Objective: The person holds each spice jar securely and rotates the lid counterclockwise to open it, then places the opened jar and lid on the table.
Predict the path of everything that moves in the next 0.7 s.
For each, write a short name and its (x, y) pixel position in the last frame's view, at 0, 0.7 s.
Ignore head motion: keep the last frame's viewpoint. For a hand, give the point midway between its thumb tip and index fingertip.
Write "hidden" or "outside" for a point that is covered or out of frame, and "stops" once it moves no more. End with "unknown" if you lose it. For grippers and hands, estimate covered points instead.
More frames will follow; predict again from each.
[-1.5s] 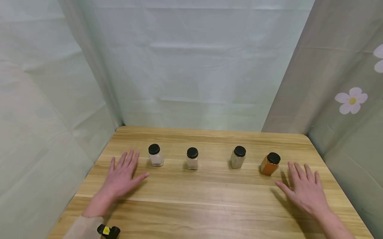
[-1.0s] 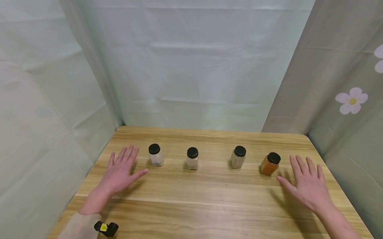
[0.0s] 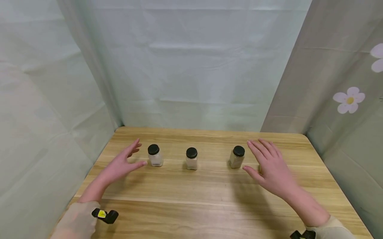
left hand: (136, 150) (144, 152)
right hand: (239, 155) (191, 154)

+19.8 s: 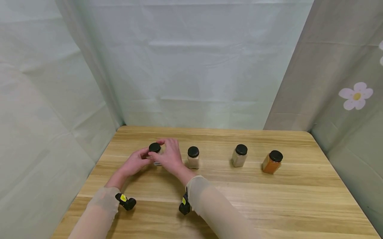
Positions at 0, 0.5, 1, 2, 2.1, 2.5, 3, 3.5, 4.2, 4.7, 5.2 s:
black jar lid: (155, 147) (155, 147) (155, 147) (155, 147) (155, 147) (155, 146) (154, 145) (151, 147) (156, 163) (159, 177) (161, 180)
right hand: (146, 148) (146, 147) (146, 146) (146, 147) (146, 147) (145, 146) (146, 145) (140, 146) (146, 164) (149, 179) (152, 182)

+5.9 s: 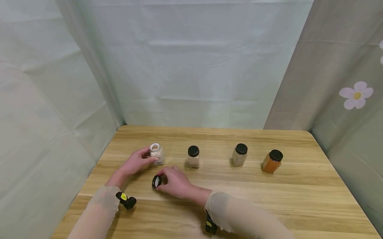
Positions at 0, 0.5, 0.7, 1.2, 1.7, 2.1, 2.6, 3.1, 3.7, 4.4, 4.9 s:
left hand: (151, 153) (150, 153) (150, 153) (151, 153) (150, 152) (141, 146) (131, 137) (146, 139) (175, 150) (186, 154) (187, 156)
right hand: (150, 183) (150, 183) (151, 184) (152, 185) (152, 184) (154, 179) (162, 172) (186, 153) (197, 144) (185, 150) (184, 151)

